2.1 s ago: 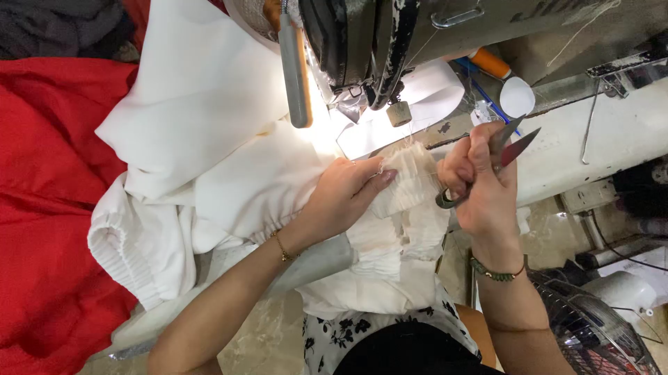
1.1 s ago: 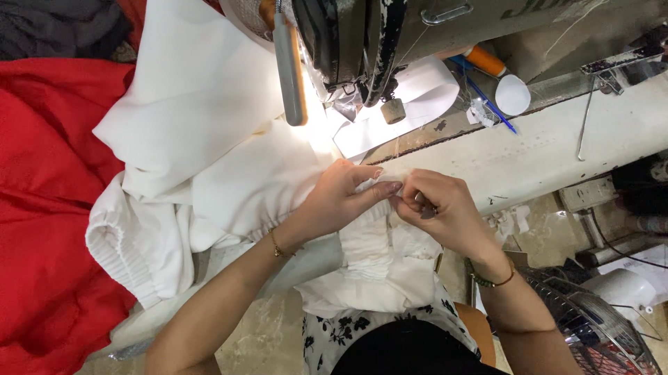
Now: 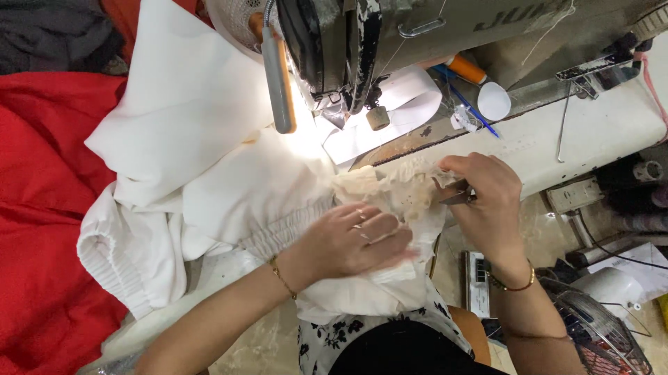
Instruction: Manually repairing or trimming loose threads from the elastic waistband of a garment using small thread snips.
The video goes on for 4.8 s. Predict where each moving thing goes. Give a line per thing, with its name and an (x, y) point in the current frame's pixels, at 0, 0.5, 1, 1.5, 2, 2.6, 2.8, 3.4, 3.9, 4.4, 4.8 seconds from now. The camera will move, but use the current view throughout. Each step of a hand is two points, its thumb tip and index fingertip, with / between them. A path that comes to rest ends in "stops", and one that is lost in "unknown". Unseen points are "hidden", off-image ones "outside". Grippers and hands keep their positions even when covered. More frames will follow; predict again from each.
metal thread snips: (459, 195) (430, 216) (439, 193) (392, 180) (392, 181) (393, 180) (405, 179) (391, 183) (403, 177) (389, 177) (405, 177)
cream gathered elastic waistband: (402, 196) (391, 193) (394, 180) (375, 173) (372, 173) (370, 174) (372, 174) (369, 172) (371, 174) (367, 174) (372, 173)
left hand: (408, 257)/(404, 234) (354, 162)/(372, 158) (347, 156)/(363, 162) (353, 160)/(364, 165) (349, 158)/(362, 160) (352, 160)/(365, 161) (353, 161)/(365, 159) (353, 160)/(368, 159) (352, 160)/(366, 160) (352, 161)/(368, 168) (357, 161)/(369, 168)
right hand: (437, 184)/(445, 165) (424, 203)/(418, 185) (414, 197)/(432, 167) (378, 182)/(374, 154) (377, 187)/(373, 157) (378, 183)/(376, 157) (389, 177)/(389, 154) (377, 189)/(376, 161) (379, 178)/(382, 163) (373, 173)/(375, 161) (381, 170)/(384, 156)

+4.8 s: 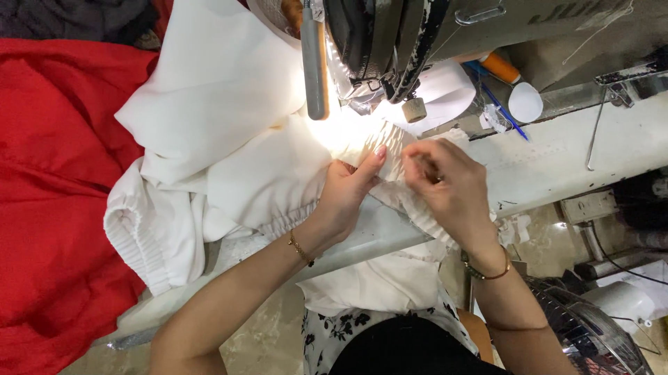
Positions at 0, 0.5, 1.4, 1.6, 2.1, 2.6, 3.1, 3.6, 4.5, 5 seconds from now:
metal thread snips: (431, 173) (430, 168) (434, 175) (427, 168) (441, 167) (457, 164) (464, 166) (412, 180) (442, 183) (414, 174)
left hand: (380, 153)/(391, 161) (382, 154)/(391, 155) (379, 151)/(392, 153) (382, 153)/(392, 161) (383, 155)/(392, 167) (388, 163)/(394, 169) (381, 157)/(393, 159) (388, 166)/(382, 194) (390, 164)/(397, 162) (389, 167)/(391, 166)
right hand: (406, 164)/(411, 150) (408, 164)/(406, 155) (397, 179)/(407, 148) (399, 169)/(413, 159) (423, 167)/(429, 156) (441, 151)/(437, 164) (459, 151)/(451, 158) (409, 187)/(417, 169) (428, 172)/(426, 172) (402, 181)/(412, 155)

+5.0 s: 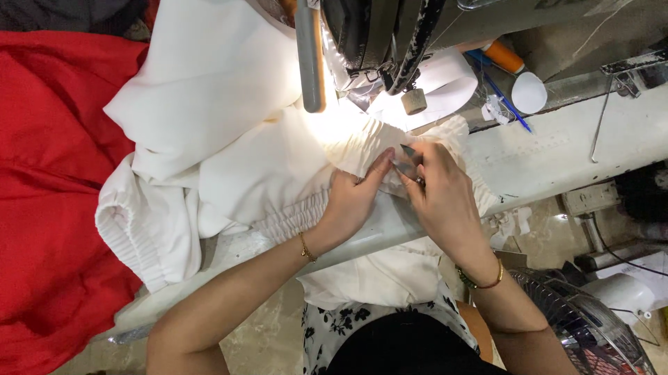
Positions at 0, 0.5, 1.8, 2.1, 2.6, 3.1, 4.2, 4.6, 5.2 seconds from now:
metal thread snips: (413, 167) (426, 185) (445, 183) (455, 187) (462, 198) (450, 155) (415, 162) stops
cream gathered elastic waistband: (397, 151) (399, 156) (395, 159) (396, 160) (405, 158) (412, 181) (401, 176) (399, 177) (396, 175)
left hand: (388, 159)/(390, 158) (385, 160)/(390, 151) (382, 159)/(393, 152) (375, 146)/(390, 141) (416, 204)/(427, 194) (384, 156)/(381, 171) (372, 142)/(367, 154) stops
right hand: (402, 173)/(412, 147) (399, 172)/(415, 176) (402, 176)/(435, 193) (412, 189)/(441, 176) (454, 184)/(440, 162) (420, 155)/(433, 123) (398, 168)/(404, 139) (400, 168)/(407, 140) (398, 166)/(413, 128)

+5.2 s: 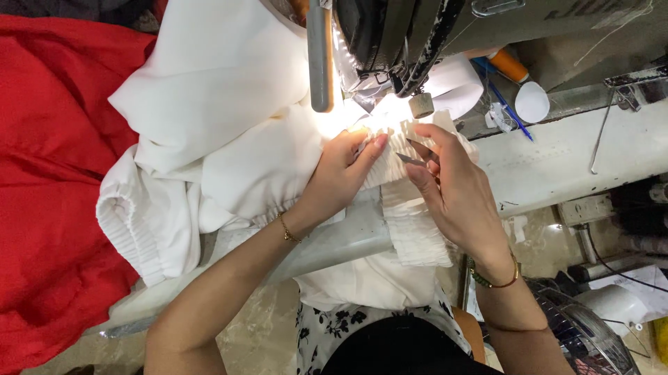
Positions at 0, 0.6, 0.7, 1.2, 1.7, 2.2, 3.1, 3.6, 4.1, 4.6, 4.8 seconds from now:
metal thread snips: (426, 162) (423, 161) (424, 160) (426, 173) (508, 162) (448, 180) (468, 188) (488, 193) (476, 205) (466, 218) (452, 239)
cream gathered elastic waistband: (403, 177) (403, 176) (404, 176) (408, 183) (420, 182) (414, 188) (399, 213) (423, 213) (425, 222) (426, 196) (422, 198)
left hand: (382, 141)/(378, 151) (384, 143)/(376, 159) (385, 144)/(373, 162) (393, 153)/(387, 166) (394, 153)/(384, 168) (405, 165)/(396, 173) (398, 179)/(410, 176) (414, 216)/(412, 196) (404, 190)/(415, 184) (413, 196)/(461, 246) (395, 162)/(424, 204)
right hand: (406, 167)/(422, 130) (406, 166)/(415, 139) (406, 166)/(415, 138) (406, 174)/(413, 149) (502, 137)/(491, 145) (417, 176)/(431, 158) (423, 195)/(458, 200) (446, 193)/(448, 168) (456, 212)/(465, 184) (456, 203)/(467, 190) (442, 213)/(449, 208)

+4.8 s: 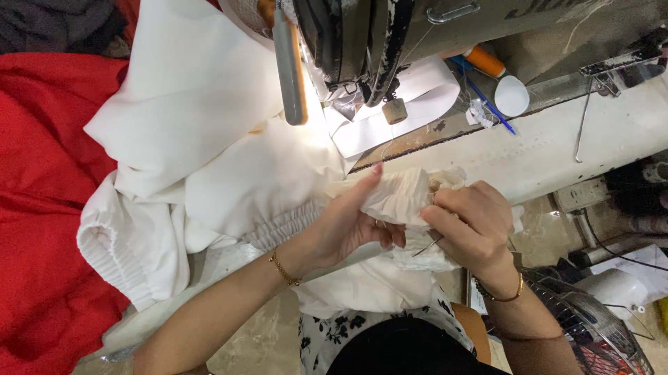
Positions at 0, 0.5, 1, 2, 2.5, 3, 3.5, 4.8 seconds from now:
metal thread snips: (434, 240) (468, 229) (458, 175) (402, 185) (401, 186) (402, 181) (433, 185) (436, 172)
cream gathered elastic waistband: (403, 201) (402, 185) (393, 160) (388, 159) (389, 156) (386, 154) (400, 160) (399, 169)
left hand: (373, 168)/(407, 207) (352, 157)/(368, 169) (362, 158)/(375, 162) (361, 164)/(374, 170) (360, 166)/(372, 175) (363, 168)/(376, 174) (378, 181)/(383, 195) (374, 173)/(381, 190)
right hand: (424, 215)/(428, 210) (440, 207)/(463, 205) (441, 182)/(447, 159) (383, 176)/(373, 154) (380, 180)/(373, 154) (386, 170)/(378, 152) (400, 186)/(401, 157) (409, 168)/(407, 151)

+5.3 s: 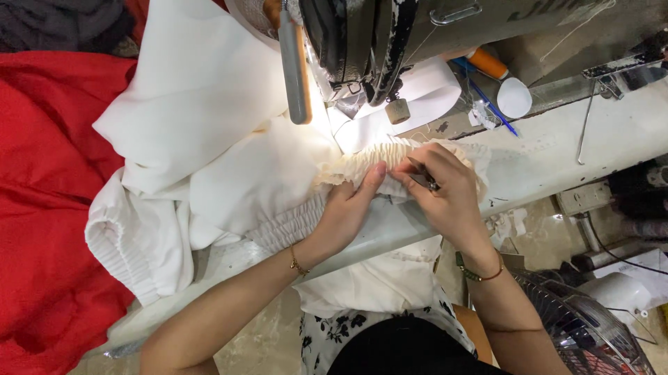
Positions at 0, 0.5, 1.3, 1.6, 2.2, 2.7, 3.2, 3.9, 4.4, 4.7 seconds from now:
metal thread snips: (427, 178) (424, 179) (449, 160) (454, 165) (423, 185) (418, 188) (421, 176) stops
cream gathered elastic waistband: (399, 162) (394, 168) (394, 176) (387, 172) (388, 161) (386, 154) (388, 153) (387, 157) stops
left hand: (379, 169)/(383, 194) (378, 170)/(385, 191) (378, 172)/(395, 182) (394, 190)/(401, 182) (384, 181)/(386, 185) (376, 172)/(385, 176) (382, 176)/(380, 199) (383, 178)/(389, 189) (385, 179)/(385, 198) (384, 180)/(385, 196)
right hand: (397, 175)/(406, 167) (401, 165)/(407, 162) (435, 150)/(431, 155) (441, 158)/(435, 163) (401, 190)/(406, 169) (401, 199)/(406, 173) (401, 183)/(410, 167) (404, 183)/(414, 174) (401, 191)/(414, 168) (402, 187)/(412, 168)

